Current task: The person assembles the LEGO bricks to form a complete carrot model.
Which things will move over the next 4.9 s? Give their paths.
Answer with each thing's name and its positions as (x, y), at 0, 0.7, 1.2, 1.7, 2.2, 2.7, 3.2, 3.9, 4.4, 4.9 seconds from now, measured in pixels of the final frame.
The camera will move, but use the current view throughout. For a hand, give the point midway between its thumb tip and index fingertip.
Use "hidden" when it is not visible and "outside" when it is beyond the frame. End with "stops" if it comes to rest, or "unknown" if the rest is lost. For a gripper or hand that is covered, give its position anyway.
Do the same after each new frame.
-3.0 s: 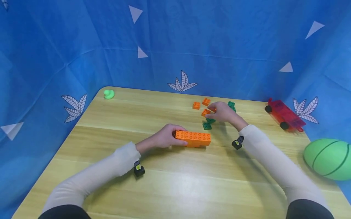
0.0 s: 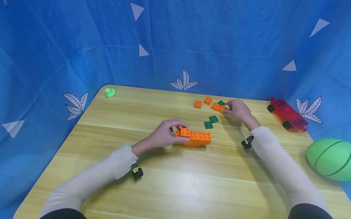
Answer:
small orange LEGO brick: (222, 109) (225, 110) (221, 111) (215, 119) (206, 130) (204, 131) (203, 132) (204, 133) stops
small orange LEGO brick: (216, 106) (216, 106) (216, 106) (216, 106) (216, 106) (216, 106) (216, 106) (216, 106) (212, 108) (198, 125)
left hand: (190, 134) (189, 134) (191, 131) (197, 134) (197, 134) (197, 134) (197, 135) (197, 135) (195, 135) (194, 136)
right hand: (224, 108) (222, 111) (220, 112) (213, 119) (205, 133) (204, 135) (203, 136) (216, 107) (210, 108) (197, 127)

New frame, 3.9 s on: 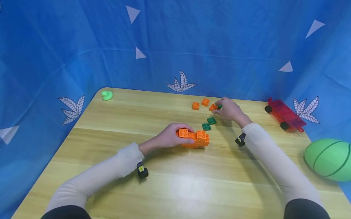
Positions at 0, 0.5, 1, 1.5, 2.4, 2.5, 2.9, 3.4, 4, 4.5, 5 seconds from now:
small orange LEGO brick: (213, 108) (209, 109) (195, 127) (192, 134) (191, 134) (191, 134) (191, 134) hidden hidden hidden hidden
small orange LEGO brick: (195, 106) (195, 106) (195, 106) (195, 106) (195, 106) (195, 106) (195, 106) (195, 106) (195, 106) (193, 113) (189, 124)
right hand: (214, 109) (208, 110) (195, 129) (192, 136) (191, 137) (191, 138) (193, 133) (199, 105) (195, 109) (192, 115) (189, 127)

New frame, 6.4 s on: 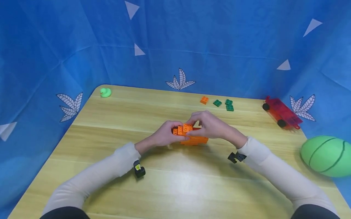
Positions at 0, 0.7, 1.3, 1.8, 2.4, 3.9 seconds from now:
small orange LEGO brick: (204, 100) (204, 99) (202, 104) (202, 127) (197, 128) (198, 129)
left hand: (189, 135) (190, 134) (190, 134) (190, 134) (191, 134) (195, 130)
right hand: (186, 131) (205, 99) (201, 106) (201, 129) (196, 131) (211, 118)

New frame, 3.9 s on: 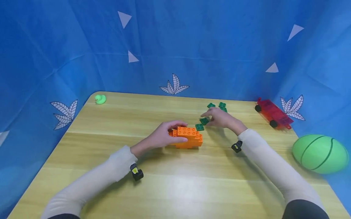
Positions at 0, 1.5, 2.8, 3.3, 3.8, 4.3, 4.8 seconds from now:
flat green LEGO brick: (204, 121) (196, 129) (196, 130) (196, 131) hidden hidden hidden
flat green LEGO brick: (200, 127) hidden (197, 124) (182, 119) (176, 128) stops
right hand: (205, 121) (194, 132) (198, 124) (182, 121) (175, 132) stops

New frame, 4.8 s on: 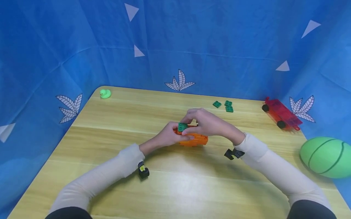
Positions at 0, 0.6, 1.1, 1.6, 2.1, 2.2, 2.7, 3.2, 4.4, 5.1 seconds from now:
flat green LEGO brick: (229, 109) (229, 109) (229, 109) (227, 114) (208, 114) (206, 115) (194, 126) stops
right hand: (183, 130) (223, 105) (229, 110) (225, 114) (208, 116) (206, 118) (194, 128) (191, 130) (212, 115) (227, 104)

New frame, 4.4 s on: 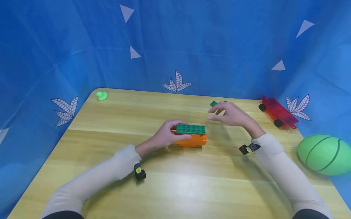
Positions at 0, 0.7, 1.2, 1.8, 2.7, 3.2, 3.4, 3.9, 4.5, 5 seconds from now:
flat green LEGO brick: hidden (226, 104) (208, 122) (205, 128) (205, 128) (205, 129) (205, 128) (206, 128) (207, 130) hidden
flat green LEGO brick: (214, 103) (214, 103) (214, 103) (214, 103) (214, 103) (214, 103) (213, 104) (203, 105) (177, 122) (174, 127)
right hand: (209, 115) (225, 104) (207, 123) (203, 130) (206, 125) (216, 104) (214, 104) (204, 106) (181, 124) (178, 130)

